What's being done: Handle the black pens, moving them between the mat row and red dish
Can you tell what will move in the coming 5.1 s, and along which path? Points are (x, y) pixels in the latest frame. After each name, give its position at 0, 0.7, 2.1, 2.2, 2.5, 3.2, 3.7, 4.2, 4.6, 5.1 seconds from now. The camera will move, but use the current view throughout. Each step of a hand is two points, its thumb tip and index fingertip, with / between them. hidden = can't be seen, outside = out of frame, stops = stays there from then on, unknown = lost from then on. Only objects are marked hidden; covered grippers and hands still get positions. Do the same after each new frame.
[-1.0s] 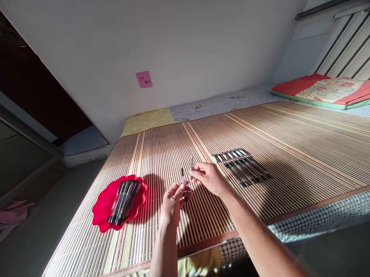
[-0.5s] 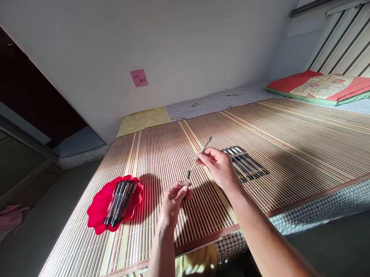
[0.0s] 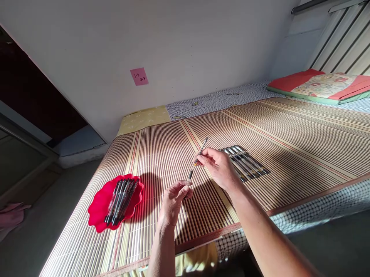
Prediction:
pen cap: (213, 155) (213, 155) (213, 155) (213, 155) (213, 155) (213, 155) (213, 155) (213, 155) (210, 157) (196, 177)
left hand: (191, 186)/(191, 186) (190, 186)/(195, 186) (194, 189)/(198, 189) (193, 188)/(198, 188) (194, 188)/(197, 190) (198, 191)/(191, 194) (195, 191)/(193, 197) (192, 188)/(188, 194) (190, 185)/(186, 192) (190, 186)/(186, 189)
right hand: (196, 155)/(195, 159) (194, 162)/(189, 164) (191, 164)/(192, 168) (192, 163)/(190, 168) (191, 166)/(191, 168) (187, 169)/(189, 173) (186, 168)/(187, 172) (190, 163)/(187, 164) (210, 163)/(208, 166) (202, 180)/(199, 179)

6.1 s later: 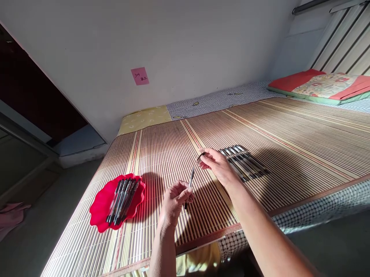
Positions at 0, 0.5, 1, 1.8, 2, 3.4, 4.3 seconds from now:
black pen: (189, 188) (190, 185) (192, 185) (189, 187) (189, 188) (111, 209) (114, 205)
pen cap: (201, 156) (194, 161) (196, 164) (192, 170) (192, 171) hidden hidden
left hand: (193, 187)/(190, 190) (193, 186)/(192, 191) (193, 186)/(197, 192) (191, 187)/(193, 192) (191, 187)/(193, 191) (112, 200)/(113, 202) (112, 200)/(111, 204)
right hand: (198, 156)/(198, 151) (198, 155)/(192, 151) (195, 161)/(191, 162) (190, 168)/(189, 170) (189, 169)/(189, 171) (190, 171)/(190, 171) (189, 175)/(189, 175)

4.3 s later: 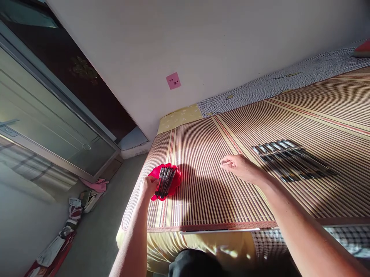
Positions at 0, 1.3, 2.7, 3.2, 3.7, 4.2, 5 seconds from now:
black pen: (276, 168) (276, 168) (255, 162) (239, 160) (234, 162) (214, 168) (214, 173)
thin pen refill: hidden hidden hidden hidden (231, 158) (213, 166) (225, 161)
left hand: (158, 180)/(157, 183) (166, 161)/(164, 169) (199, 166)/(197, 176) (202, 166)/(200, 176) (207, 168)/(205, 175) (214, 168)/(218, 169) (227, 174)/(225, 179)
right hand: (221, 166)/(221, 166) (208, 181)/(210, 184) (263, 163)/(264, 165) (246, 163)/(241, 162) (234, 168)/(237, 170) (214, 171)/(217, 177) (230, 148)/(225, 152)

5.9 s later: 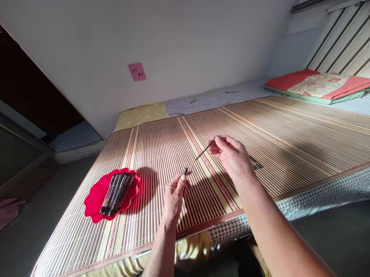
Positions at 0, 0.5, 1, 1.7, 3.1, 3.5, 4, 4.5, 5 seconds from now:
black pen: (184, 181) (185, 182) (188, 178) (189, 182) (191, 183) (192, 184) (194, 185) (195, 184) (197, 185)
thin pen refill: (204, 151) (200, 154) (194, 162) hidden hidden hidden hidden hidden hidden
left hand: (185, 175)/(193, 174) (187, 175)/(194, 174) (191, 177)/(197, 176) (190, 178)/(198, 178) (194, 180)/(198, 185) (196, 180)/(199, 185) (192, 180)/(202, 186) (201, 187)/(198, 193) (202, 187)/(200, 196)
right hand: (213, 138)/(212, 140) (211, 138)/(210, 141) (193, 156)/(192, 159) (189, 163)/(186, 165) (190, 164)/(188, 165) (191, 160)/(189, 165) (192, 163)/(193, 165) (193, 161)/(195, 163) (192, 160)/(194, 163)

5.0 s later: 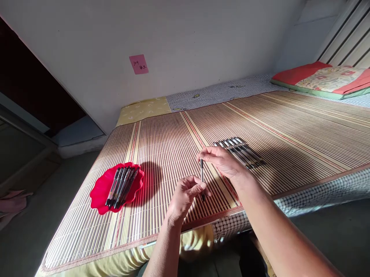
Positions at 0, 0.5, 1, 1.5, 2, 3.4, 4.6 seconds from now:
black pen: (202, 179) (199, 178) (190, 174) (188, 172) (189, 173) (196, 169) (196, 177)
pen cap: (217, 144) (217, 144) (217, 144) (212, 147) (204, 157) (200, 152) (192, 161)
left hand: (207, 181)/(205, 190) (210, 181)/(197, 186) (198, 173)/(189, 182) (196, 172)/(189, 182) (196, 173)/(190, 182) (202, 177)/(197, 184) (202, 178)/(195, 185)
right hand: (198, 154)/(199, 158) (192, 154)/(194, 160) (211, 152)/(212, 146) (211, 152)/(208, 151) (211, 155)/(206, 155) (198, 152)/(200, 153) (191, 154)/(189, 161)

